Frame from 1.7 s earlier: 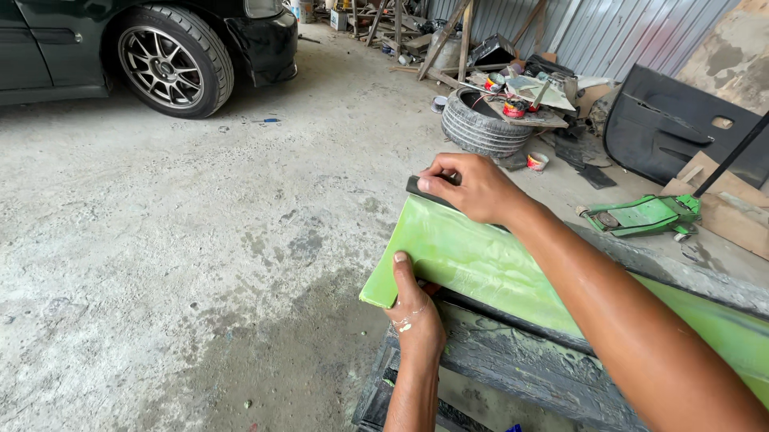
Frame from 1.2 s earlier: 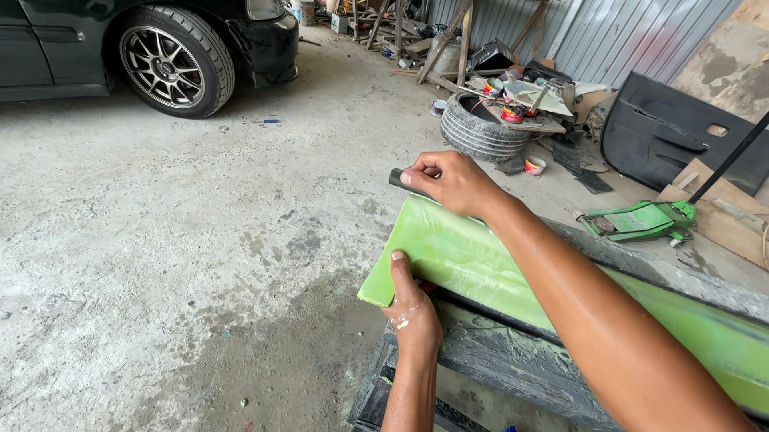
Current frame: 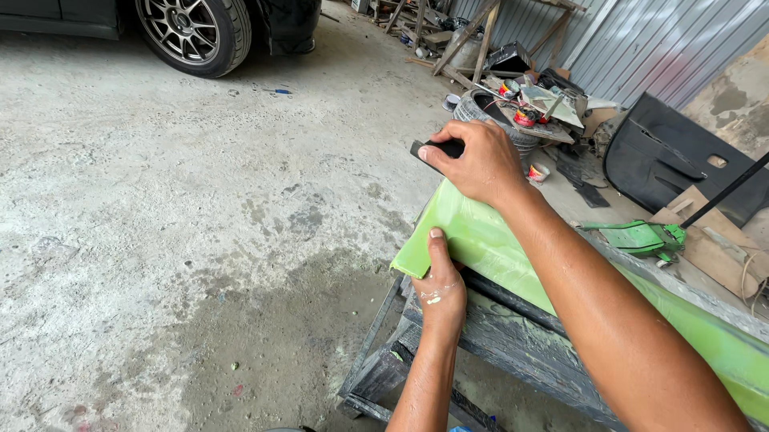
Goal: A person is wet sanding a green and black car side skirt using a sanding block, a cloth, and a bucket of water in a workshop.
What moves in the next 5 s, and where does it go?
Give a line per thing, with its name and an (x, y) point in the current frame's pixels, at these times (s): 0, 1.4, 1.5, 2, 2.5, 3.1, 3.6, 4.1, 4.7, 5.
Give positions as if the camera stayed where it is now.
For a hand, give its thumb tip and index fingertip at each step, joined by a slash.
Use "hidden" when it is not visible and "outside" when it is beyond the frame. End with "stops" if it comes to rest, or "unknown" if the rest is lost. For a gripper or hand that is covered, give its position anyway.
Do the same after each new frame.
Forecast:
green and black car side skirt: (523, 264) (533, 276) (527, 275) (541, 275) (545, 272) (563, 280) (597, 304) (606, 297) (613, 303) (619, 308)
black sanding block: (442, 152) (459, 184) (461, 189) (469, 178) (468, 175) (508, 198) (553, 229) (580, 254) (601, 251) (612, 263)
left hand: (434, 225)/(442, 233) (434, 228)/(441, 234) (435, 225)/(444, 234) (432, 228)/(440, 237) (430, 221)/(434, 231) (431, 225)/(432, 234) (430, 227)/(428, 237) (426, 224)/(421, 233) (421, 235)/(412, 226) (416, 234)/(407, 231)
right hand: (423, 150)/(430, 140) (441, 188)/(444, 173) (440, 195)/(444, 177) (450, 178)/(456, 168) (454, 163)/(458, 170) (493, 196)/(493, 188) (530, 238)/(535, 221) (556, 264)/(561, 244) (581, 261)/(581, 240) (591, 276)/(593, 250)

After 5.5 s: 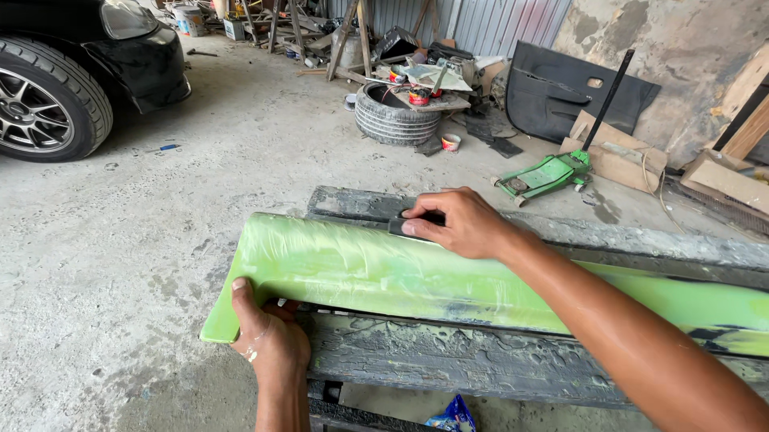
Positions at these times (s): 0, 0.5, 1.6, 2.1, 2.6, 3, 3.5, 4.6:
green and black car side skirt: (475, 283) (473, 277) (463, 276) (459, 275) (439, 279) (429, 282) (417, 287) (401, 276)
black sanding block: (421, 226) (428, 226) (460, 240) (428, 233) (409, 232) (358, 217) (342, 224) (296, 206)
left hand: (239, 285)/(246, 287) (237, 291)/(243, 299) (239, 289)/(243, 296) (243, 289)/(249, 287) (248, 290)/(263, 305) (254, 289)/(254, 285) (256, 292)/(254, 283) (262, 288)/(277, 270)
right hand: (406, 227)/(410, 225) (410, 224)/(416, 227) (450, 248)/(433, 232) (415, 239)/(406, 228) (396, 237)/(388, 228) (339, 217)/(339, 220) (324, 223)/(322, 223) (273, 199)/(303, 205)

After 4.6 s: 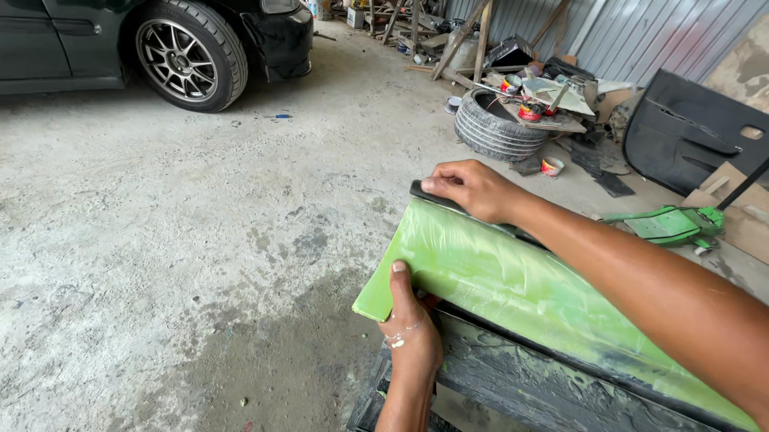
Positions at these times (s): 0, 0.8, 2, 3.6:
green and black car side skirt: (541, 300) (570, 317) (723, 409) (723, 409)
black sanding block: (442, 197) (486, 213) (602, 388) hidden
left hand: (396, 268)/(405, 254) (400, 271)/(399, 259) outside/(291, 421) outside
right hand: (423, 184)/(449, 197) (469, 207)/(471, 214) (600, 347)/(585, 305) outside

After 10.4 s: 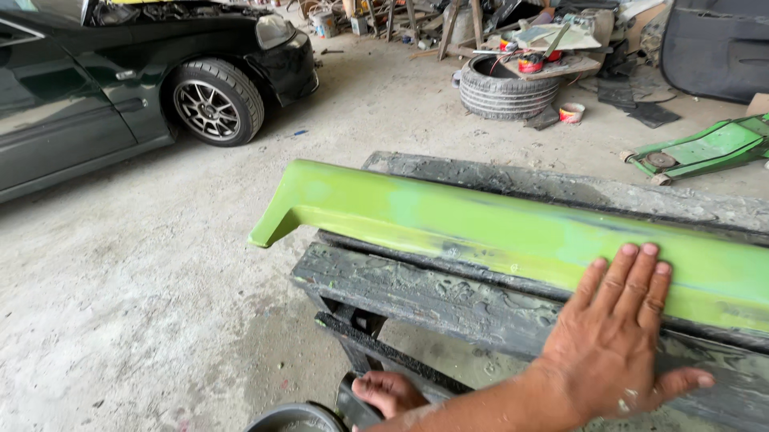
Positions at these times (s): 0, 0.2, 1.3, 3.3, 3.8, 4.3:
black sanding block: (358, 402) outside outside hidden hidden (305, 386)
left hand: (707, 382)/(636, 260) (550, 311)/(521, 228) outside unknown
right hand: (371, 416)/(368, 412) (376, 376)/(375, 382) outside/(323, 425) unknown

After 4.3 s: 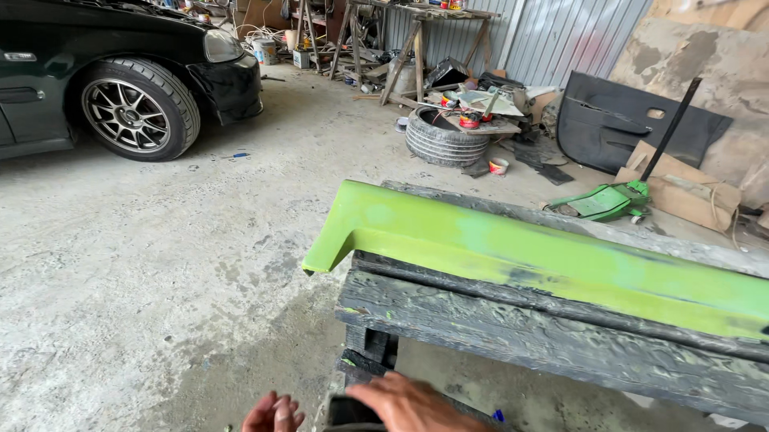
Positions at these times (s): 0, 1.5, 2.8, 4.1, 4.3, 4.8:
green and black car side skirt: (541, 258) (522, 267) (488, 245) (483, 250) (523, 233) (481, 245)
black sanding block: (354, 414) (473, 223) (372, 180) (340, 193) (340, 220) (335, 182)
left hand: (282, 406)/(273, 396) (360, 232)/(369, 239) (341, 218)/(351, 228) (331, 229)/(357, 236) (319, 243)/(355, 245) (322, 236)/(357, 236)
right hand: outside/(343, 390) (459, 243)/(461, 200) (358, 192)/(370, 163) (327, 209)/(340, 178) (327, 239)/(337, 201) (319, 195)/(334, 165)

